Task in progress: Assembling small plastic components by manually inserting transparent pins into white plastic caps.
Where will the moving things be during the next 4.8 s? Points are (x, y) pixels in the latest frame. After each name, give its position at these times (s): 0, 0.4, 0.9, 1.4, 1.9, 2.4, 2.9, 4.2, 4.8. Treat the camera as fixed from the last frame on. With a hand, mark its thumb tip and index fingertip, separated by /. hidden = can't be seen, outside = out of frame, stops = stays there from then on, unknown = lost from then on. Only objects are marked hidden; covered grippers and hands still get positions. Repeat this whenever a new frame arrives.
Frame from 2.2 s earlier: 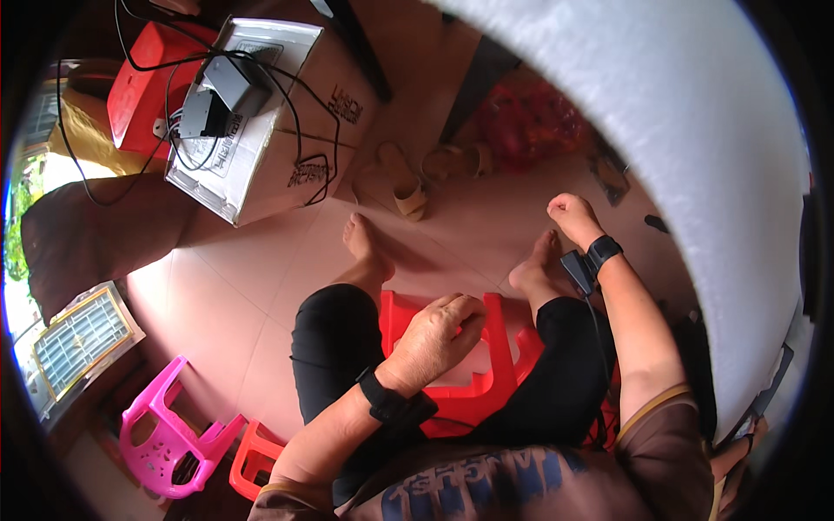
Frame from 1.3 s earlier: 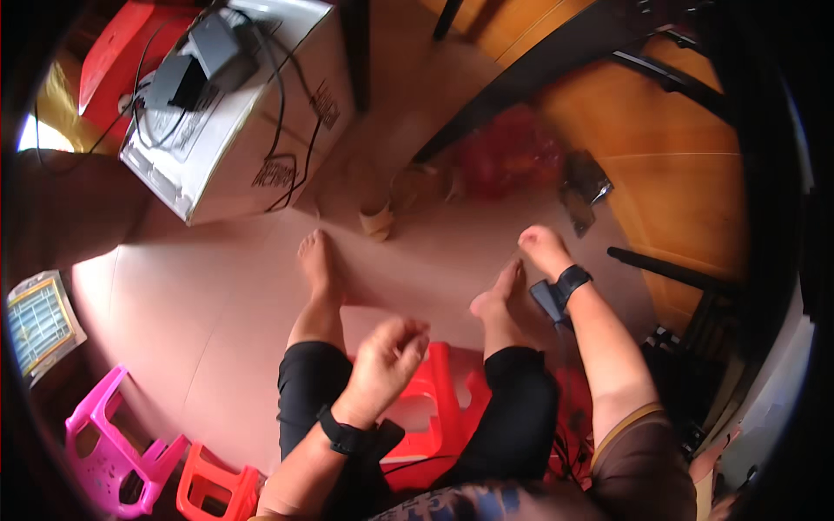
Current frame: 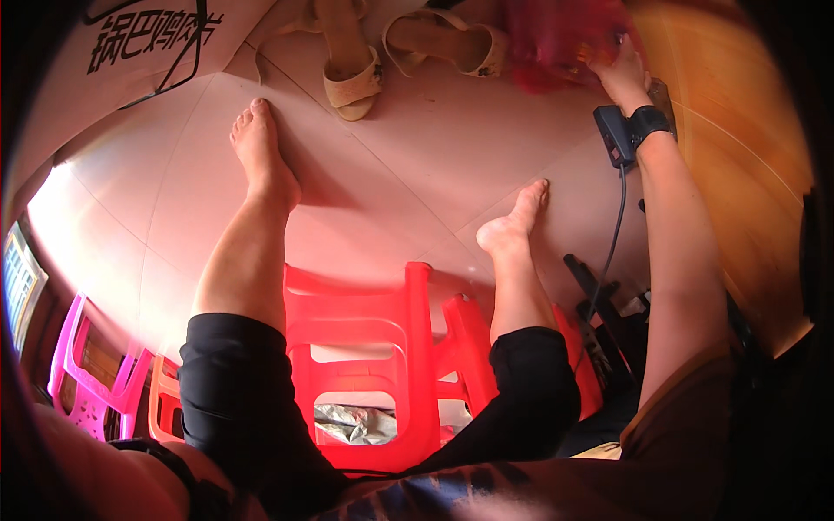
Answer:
clear bag of transparent pins: hidden hidden hidden hidden (610, 112) (623, 371) hidden (729, 448) hidden
red plastic bag: (567, 42) (571, 58) (561, 78) (564, 82) (579, 72) (579, 72) (579, 72) hidden hidden
left hand: (263, 106)/(268, 108) (265, 106)/(272, 109) (272, 103)/(280, 105) (268, 105)/(277, 105) (261, 109)/(271, 108) (238, 136)/(266, 139) unknown
right hand: (588, 57)/(620, 32) (548, 104)/(553, 98) (578, 94)/(560, 89) (574, 86)/(564, 80) (655, 146)/(642, 136) (630, 440)/(644, 400) unknown

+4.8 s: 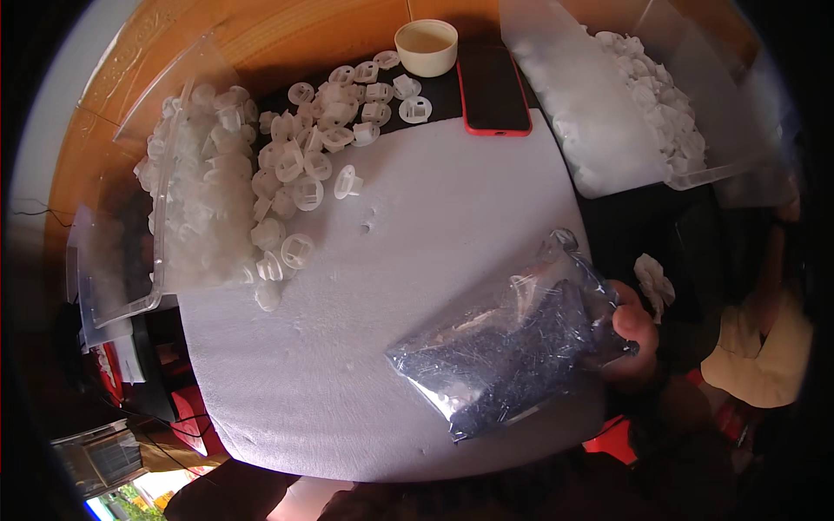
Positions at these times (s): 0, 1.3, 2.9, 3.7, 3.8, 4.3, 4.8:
clear bag of transparent pins: (508, 341) (488, 344) (490, 332) (495, 330) (498, 331) (513, 336) (520, 326)
left hand: (418, 439)/(417, 423) (413, 435)/(410, 423) (426, 435)/(422, 423) (444, 398)/(446, 395) (444, 394)/(446, 392) (444, 338)/(446, 337) (414, 343)/(416, 342)
right hand: (623, 312)/(572, 303) (605, 261)/(579, 241) (588, 254)/(550, 246) (590, 242)/(552, 241) (594, 242)/(558, 244) (588, 281)/(576, 299) (592, 305)/(585, 313)

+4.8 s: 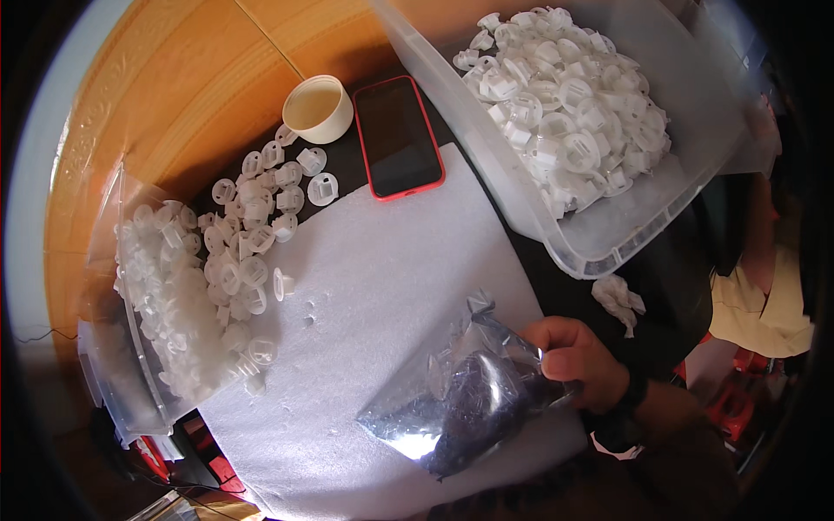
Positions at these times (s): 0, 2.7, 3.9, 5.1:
clear bag of transparent pins: (463, 393) (444, 374) (486, 519) (455, 472)
right hand: (536, 360)/(532, 365) (534, 309)/(503, 316) (637, 492)/(576, 452) (546, 453)/(547, 437)

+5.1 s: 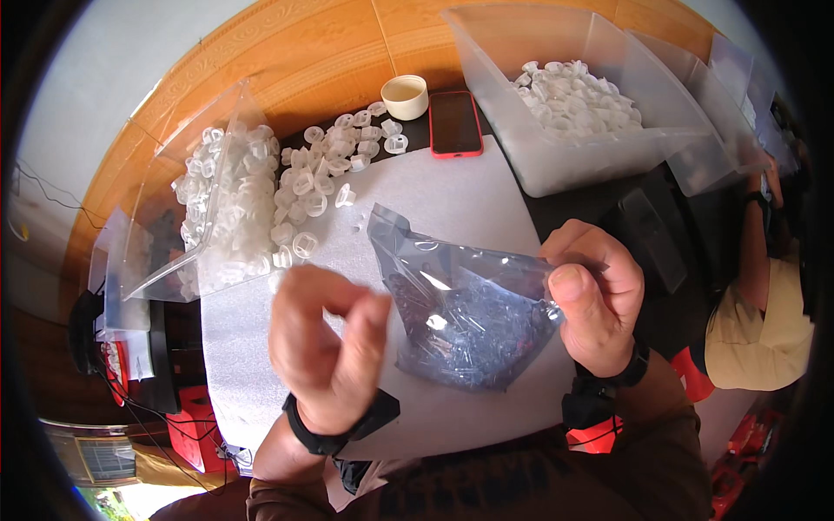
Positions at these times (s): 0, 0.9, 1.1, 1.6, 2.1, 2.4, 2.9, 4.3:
clear bag of transparent pins: (463, 310) (502, 339) (489, 377) (503, 368) (483, 415) (481, 436) (456, 372) (588, 354)
left hand: (400, 303)/(360, 276) (461, 310)/(451, 309) (469, 338)/(464, 334) (483, 383)/(472, 371) (451, 482)/(448, 477) (440, 508)/(429, 506) (455, 461)/(435, 464) (434, 404)/(482, 405)
right hand: (546, 279)/(546, 278) (568, 251)/(510, 285) (525, 387)/(507, 331) (510, 396)/(538, 369) (527, 474)/(548, 460) (550, 489)/(567, 478) (506, 488)/(545, 444) (680, 352)/(633, 313)

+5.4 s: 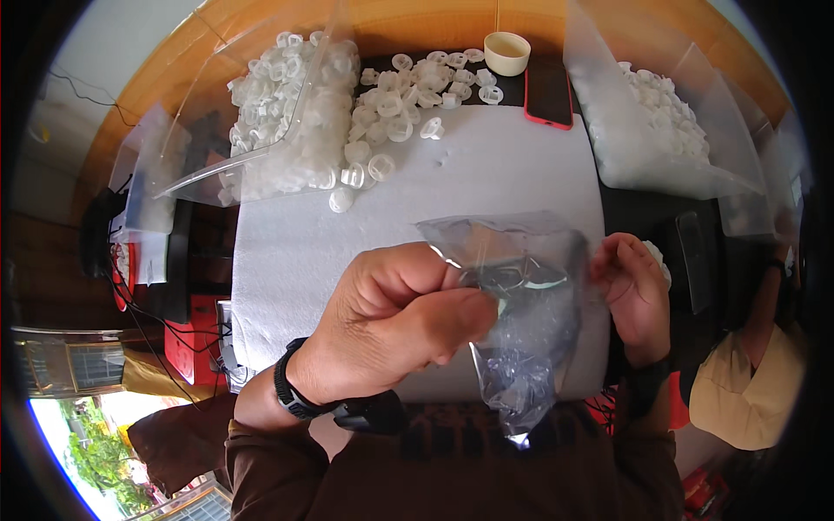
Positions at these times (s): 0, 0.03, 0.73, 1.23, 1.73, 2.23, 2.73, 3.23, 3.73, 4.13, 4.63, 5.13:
clear bag of transparent pins: (519, 313) (518, 318) (530, 288) (535, 276) (544, 284) (540, 341) (563, 337) (580, 322) (540, 306) (525, 306) (534, 301) (519, 356)
left hand: (487, 301)/(448, 341) (494, 297)/(449, 335) (524, 289)/(523, 246) (511, 282)/(525, 263) (525, 389)/(500, 346) (515, 371)/(536, 320) (535, 349)/(558, 329) (503, 357)/(545, 336) (454, 275)/(477, 226) (440, 263)/(443, 220) (510, 346)/(515, 311) (508, 365)/(512, 352)
right hand: (627, 249)/(611, 238) (628, 248)/(613, 237) (539, 300)/(554, 262) (549, 294)/(564, 270) (554, 299)/(574, 272) (558, 350)/(572, 333) (568, 346)/(580, 329) (579, 359)/(617, 317) (601, 314)/(613, 294) (588, 326)/(616, 311) (522, 393)/(557, 366) (515, 393)/(537, 340)

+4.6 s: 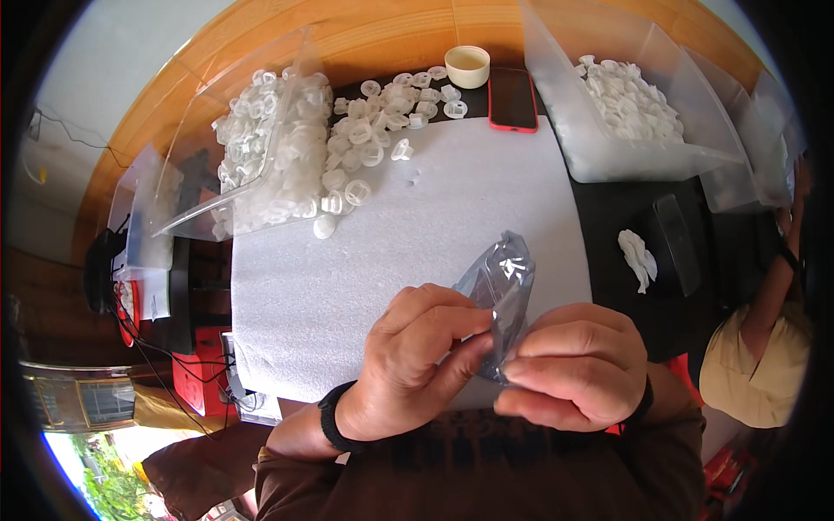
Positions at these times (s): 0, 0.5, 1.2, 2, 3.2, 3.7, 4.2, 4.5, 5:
clear bag of transparent pins: (499, 302) (495, 357) (500, 388) (487, 398) (492, 409) (564, 330) (540, 311) (467, 337) (464, 329)
left hand: (487, 348)/(483, 313) (485, 366)/(485, 353) (473, 414)/(457, 400) (439, 441)/(415, 433) (435, 467)/(423, 466) (429, 322)/(441, 319) (419, 333)/(432, 316) (412, 327)/(424, 321) (427, 330)/(393, 337)
right hand: (496, 391)/(522, 361) (496, 392)/(509, 339) (501, 423)/(528, 392) (523, 434)/(564, 418) (543, 450)/(571, 442) (609, 348)/(594, 316) (598, 343)/(580, 320) (549, 360)/(535, 323) (587, 269)/(578, 245)

